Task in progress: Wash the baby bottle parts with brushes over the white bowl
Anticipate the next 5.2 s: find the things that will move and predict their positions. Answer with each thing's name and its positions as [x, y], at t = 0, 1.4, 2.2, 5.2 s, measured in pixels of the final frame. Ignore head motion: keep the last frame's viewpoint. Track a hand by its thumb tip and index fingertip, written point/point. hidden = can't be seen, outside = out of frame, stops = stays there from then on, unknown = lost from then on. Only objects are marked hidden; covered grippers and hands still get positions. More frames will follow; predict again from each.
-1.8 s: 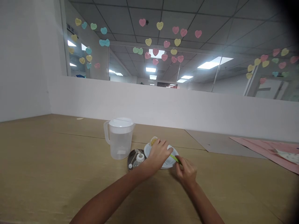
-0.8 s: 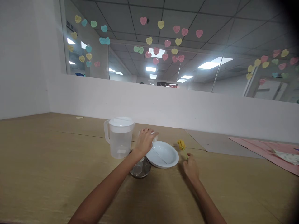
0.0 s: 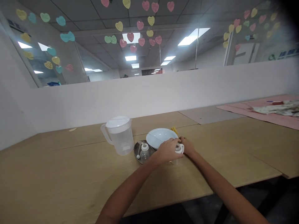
clear baby bottle with white handles: [177, 154] [170, 156] stops
yellow sponge brush with green handle: [175, 132] [178, 139] stops
thin wire straw brush: [160, 139] [155, 109] [163, 105] [160, 110]
bottle straw with disc and weighted ball: [139, 151] [141, 152] [152, 125] [150, 124]
left hand: [183, 156]/[181, 142] [146, 145]/[143, 146] [152, 124]/[152, 122] [152, 121]/[153, 120]
right hand: [178, 144]/[179, 141] [157, 117]/[155, 119] [157, 114]/[155, 114] unknown

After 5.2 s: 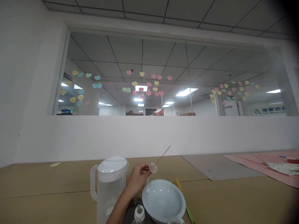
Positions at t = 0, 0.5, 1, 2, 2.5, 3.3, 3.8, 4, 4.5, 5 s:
thin wire straw brush: [162, 156] [163, 158] [164, 159] [162, 167] [160, 162] [173, 162] [196, 158] [183, 169] [171, 185] [170, 194]
bottle straw with disc and weighted ball: [150, 174] [150, 174] [152, 175] [155, 172] [156, 166] [164, 171] [161, 175] [161, 183] [160, 202] [159, 184]
left hand: [152, 170]/[154, 168] [154, 169]/[155, 168] [155, 171]/[156, 169] [155, 172]/[156, 170] [156, 169]/[157, 165] [163, 173]/[164, 169] [159, 176]/[161, 173] [157, 181]/[160, 179] [156, 202]/[162, 205] [160, 184]/[163, 187]

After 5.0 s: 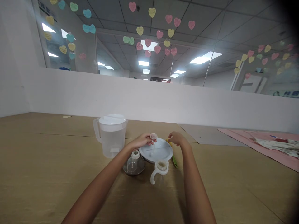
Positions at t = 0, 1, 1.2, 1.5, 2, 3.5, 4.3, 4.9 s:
clear baby bottle with white handles: [161, 173] [161, 173] [159, 173] [155, 171] stops
thin wire straw brush: [162, 147] hidden hidden hidden [154, 150] stops
bottle straw with disc and weighted ball: [153, 139] [163, 144] [161, 147] [158, 149] [160, 149] [153, 168] stops
white collar ring with nipple: [135, 154] hidden hidden hidden [135, 154] [146, 131] [151, 125] [148, 126]
left hand: [154, 139]/[157, 141] [163, 169]/[166, 150] [162, 175]/[168, 158] [154, 171]/[164, 157] [137, 153]/[136, 151] [143, 129]/[149, 126] [150, 121]/[152, 121] [149, 124]/[149, 124]
right hand: [170, 140]/[168, 139] [159, 132]/[159, 131] [159, 136]/[160, 137] [157, 139]/[160, 138] [157, 138]/[159, 136] [147, 131]/[147, 129] [151, 122]/[154, 121] [149, 123]/[151, 123]

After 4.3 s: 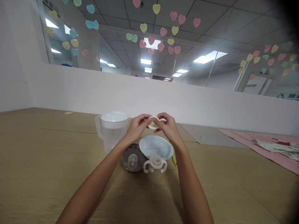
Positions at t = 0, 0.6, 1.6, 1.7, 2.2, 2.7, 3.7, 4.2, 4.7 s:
white collar ring with nipple: [153, 123] [151, 124] [151, 122] [151, 122] [149, 121] [150, 124] [149, 120] [147, 118] [146, 119]
left hand: [153, 119]/[155, 119] [151, 121]/[151, 122] [151, 119]/[151, 119] [151, 119]/[151, 118] [149, 117]/[148, 117] [150, 120]/[150, 120] [148, 117]/[149, 116] [146, 114]/[145, 114] [147, 116]/[148, 115]
right hand: [154, 120]/[156, 119] [151, 120]/[153, 121] [153, 119]/[150, 118] [153, 119]/[150, 117] [150, 118]/[148, 115] [151, 119]/[149, 116] [152, 118]/[150, 114] [148, 118]/[147, 114] [149, 118]/[146, 115]

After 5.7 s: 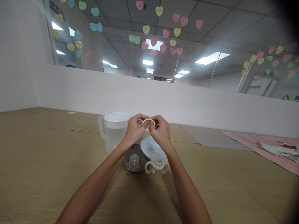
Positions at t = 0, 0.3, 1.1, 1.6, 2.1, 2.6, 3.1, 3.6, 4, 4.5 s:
left hand: [152, 121]/[150, 120] [150, 118]/[150, 114] [151, 119]/[150, 113] [149, 118]/[149, 116] [147, 121]/[149, 121] [147, 120]/[147, 113] [147, 119]/[147, 118] [148, 122]/[150, 118] [147, 122]/[150, 117] [154, 127]/[156, 118]
right hand: [152, 122]/[149, 121] [151, 118]/[149, 118] [154, 119]/[153, 116] [151, 118]/[150, 117] [151, 121]/[150, 121] [150, 122]/[151, 122] [151, 120]/[149, 121] [153, 119]/[151, 119] stops

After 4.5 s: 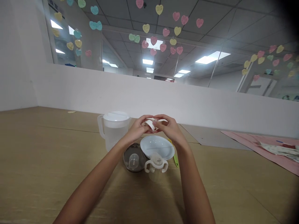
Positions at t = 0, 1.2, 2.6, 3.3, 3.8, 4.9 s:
white collar ring with nipple: [151, 124] [157, 159] [158, 159] [157, 157] [157, 157] [156, 159]
clear dome bottle cap: [134, 161] [134, 161] [134, 161] [137, 159] [133, 142] [157, 154]
left hand: [154, 126]/[156, 117] [158, 171]/[154, 151] [156, 173]/[153, 150] [142, 161]/[145, 146] [136, 146]/[127, 139] [155, 169]/[155, 152]
right hand: [154, 122]/[153, 119] [162, 157]/[162, 146] [155, 162]/[154, 152] [153, 159]/[156, 155] [152, 160]/[160, 144] [152, 159]/[161, 145]

